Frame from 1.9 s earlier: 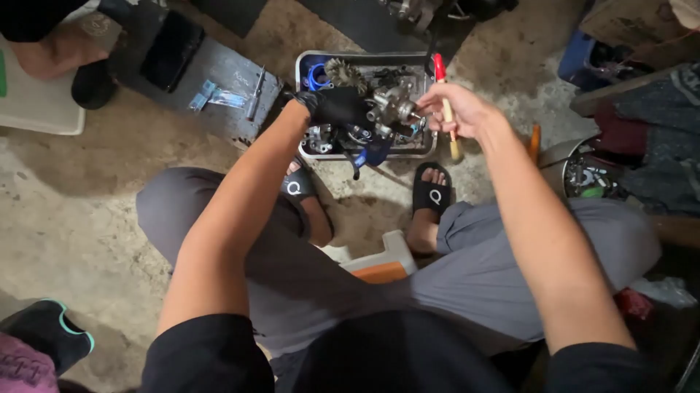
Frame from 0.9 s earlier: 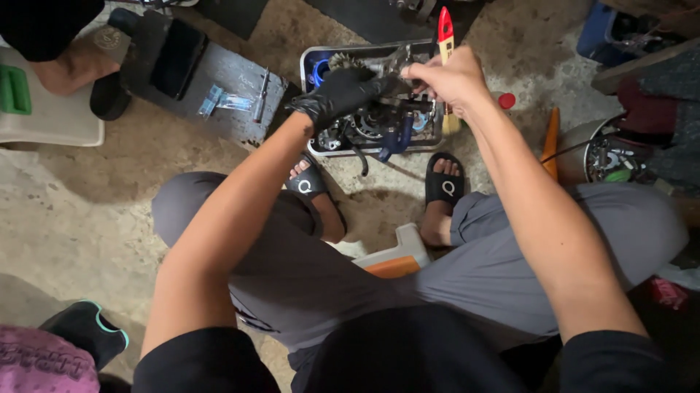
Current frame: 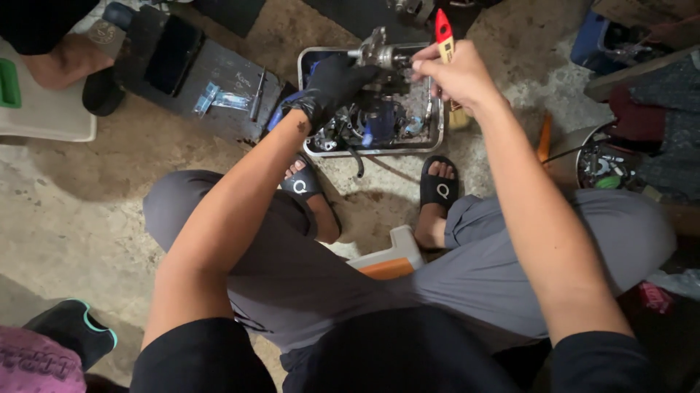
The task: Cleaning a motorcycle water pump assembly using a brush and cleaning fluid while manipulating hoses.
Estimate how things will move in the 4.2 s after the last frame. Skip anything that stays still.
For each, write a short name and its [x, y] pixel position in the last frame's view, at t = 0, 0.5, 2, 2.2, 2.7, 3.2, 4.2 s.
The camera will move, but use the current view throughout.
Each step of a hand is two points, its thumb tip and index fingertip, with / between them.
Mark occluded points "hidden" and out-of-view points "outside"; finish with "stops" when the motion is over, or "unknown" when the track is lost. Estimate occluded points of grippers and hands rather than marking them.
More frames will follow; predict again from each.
metal water pump assembly with blue hoses: [376, 60] [386, 45] [401, 32] [402, 29] [410, 3] [410, 4] [397, 6]
paintbrush with red-tipped cream handle: [450, 70] [450, 58] [458, 58] [465, 48] [503, 38] [499, 36] [533, 11]
left hand: [379, 68]/[372, 78] [393, 56]/[375, 56] [412, 55]/[381, 82] [413, 53]/[384, 84] [408, 31]/[410, 34] [405, 31]/[378, 60] [392, 26]/[383, 29]
right hand: [417, 67]/[412, 65] [407, 66]/[414, 46] [417, 50]/[418, 30] [422, 47]/[428, 41] [448, 18]/outside [446, 14]/outside outside

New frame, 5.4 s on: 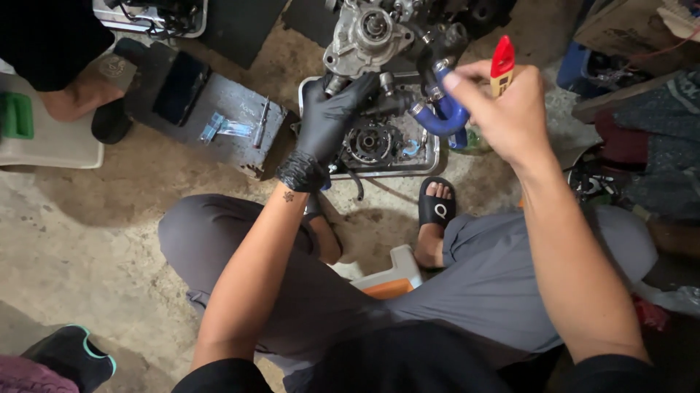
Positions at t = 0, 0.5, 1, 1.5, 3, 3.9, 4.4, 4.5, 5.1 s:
metal water pump assembly with blue hoses: [376, 50] [381, 51] [401, 77] [399, 79] [381, 81] [392, 76] [405, 83] [400, 78] [387, 67]
paintbrush with red-tipped cream handle: [495, 87] [486, 89] [476, 93] [475, 103] [498, 75] [538, 36] [556, 60] [553, 78] [525, 76]
left hand: [373, 78]/[375, 63] [370, 75]/[363, 60] [402, 106]/[394, 109] [402, 108]/[389, 113] [385, 104]/[384, 106] [383, 100]/[379, 92] [397, 98]/[401, 95] [389, 92]/[395, 93] [375, 89]/[380, 75]
right hand: [446, 80]/[448, 79] [449, 76]/[458, 104] [430, 95]/[431, 65] [432, 86]/[439, 79] [495, 58]/[471, 60] [550, 29]/[525, 34] [545, 52]/[532, 46] [533, 69]/[518, 68] [512, 68]/[496, 66]

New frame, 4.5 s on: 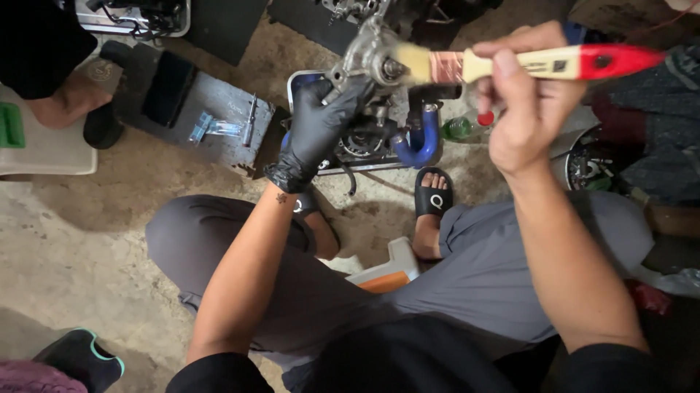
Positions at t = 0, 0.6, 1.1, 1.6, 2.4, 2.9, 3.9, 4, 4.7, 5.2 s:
metal water pump assembly with blue hoses: [377, 70] [364, 59] [357, 55] [368, 71] [367, 67] [359, 63] [367, 68] [363, 67] [370, 74] [373, 73]
paintbrush with red-tipped cream handle: [525, 63] [497, 63] [467, 106] [492, 68] [471, 92] [456, 82] [462, 111] [448, 100] [420, 103] [414, 105]
left hand: [366, 85]/[374, 86] [353, 82]/[359, 68] [314, 83]/[362, 74] [377, 93]/[349, 57] [376, 101]/[348, 85] [369, 90]/[346, 110] [376, 100]/[361, 99] [377, 101]/[363, 93] [377, 102]/[358, 81] [379, 101]/[355, 54]
right hand: [503, 55]/[490, 54] [481, 54]/[467, 54] [442, 93]/[438, 100] [470, 53]/[461, 63] [444, 85]/[442, 97] [442, 86]/[438, 63] [436, 99]/[432, 97] [429, 90]/[425, 81] [388, 89]/[388, 77] [408, 91]/[396, 86]

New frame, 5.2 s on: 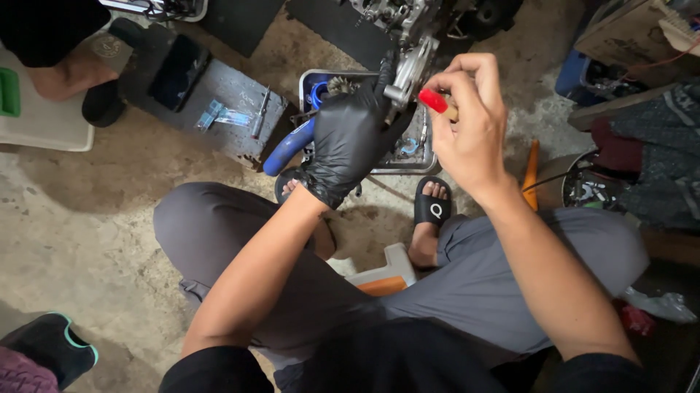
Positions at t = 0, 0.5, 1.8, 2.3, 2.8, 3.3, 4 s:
paintbrush with red-tipped cream handle: [447, 109] [462, 102] [453, 118] [439, 125] [458, 133] stops
left hand: [409, 102]/[393, 54] [408, 103]/[392, 58] [407, 99]/[387, 53] [391, 103]/[391, 55] [406, 95]/[387, 48] [403, 98]/[388, 54] [399, 99]/[385, 52]
right hand: [441, 96]/[432, 89] [427, 95]/[436, 77] [421, 93]/[428, 82] [428, 79]/[435, 82] [427, 84]/[435, 78] [428, 91]/[432, 94] [432, 88]/[430, 89]

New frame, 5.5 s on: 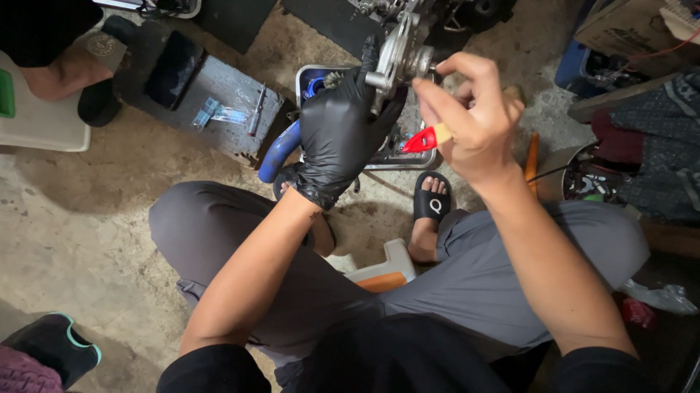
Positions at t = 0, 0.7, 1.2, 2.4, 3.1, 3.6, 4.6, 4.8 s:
metal water pump assembly with blue hoses: [396, 63] [391, 60] [394, 64] [402, 67] [410, 82] [407, 74] [378, 55] [384, 55]
paintbrush with red-tipped cream handle: [446, 132] [541, 97] [511, 99] [547, 95] [535, 79] [533, 78] [478, 95] [468, 115]
left hand: [400, 89]/[380, 77] [394, 88]/[375, 85] [398, 89]/[381, 93] [393, 96]/[385, 44] [391, 101]/[394, 52] [393, 95]/[390, 49] [408, 117]/[380, 69] [406, 120]/[389, 76]
right hand: [426, 81]/[422, 80] [573, 81]/[505, 73] [502, 73]/[467, 86] [553, 64]/[496, 85] [532, 48]/[501, 62] [531, 48]/[506, 51] [470, 86]/[456, 75] [448, 103]/[436, 110]

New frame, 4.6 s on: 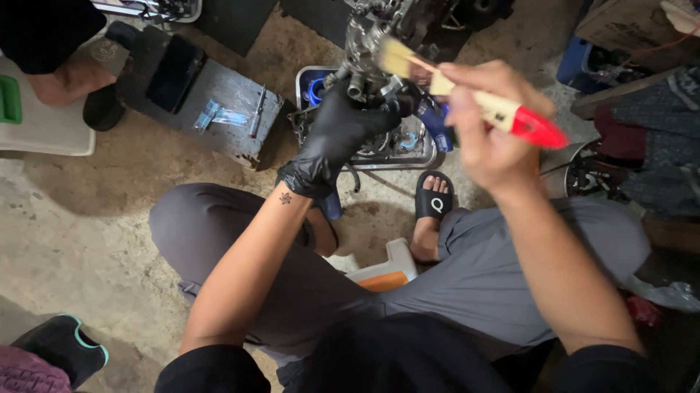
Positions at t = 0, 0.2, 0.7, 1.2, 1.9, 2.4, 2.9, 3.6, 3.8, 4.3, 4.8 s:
metal water pump assembly with blue hoses: [373, 57] [379, 56] [375, 51] [375, 49] [389, 53] [394, 51] [383, 54] [397, 65] [395, 66] [405, 72] [402, 70]
paintbrush with red-tipped cream handle: [470, 95] [462, 115] [496, 86] [480, 93] [493, 99] [514, 85] [466, 128] [544, 75] [536, 107] [549, 79] [528, 114]
left hand: [404, 118]/[376, 70] [402, 120]/[385, 77] [400, 121]/[369, 64] [389, 122]/[378, 66] [400, 130]/[393, 77] [427, 105]/[414, 70] [397, 97]/[388, 98] [398, 103]/[379, 76] [400, 111]/[365, 64] [387, 103]/[382, 47] [386, 104]/[382, 47]
right hand: [463, 86]/[449, 75] [441, 103]/[431, 110] [483, 71]/[478, 74] [461, 75]/[460, 82] [477, 79]/[470, 89] [495, 98]/[507, 58] [451, 108]/[456, 129] [549, 62]/[537, 54] [535, 78]/[511, 92] [554, 58]/[536, 58] [529, 86]/[505, 98]

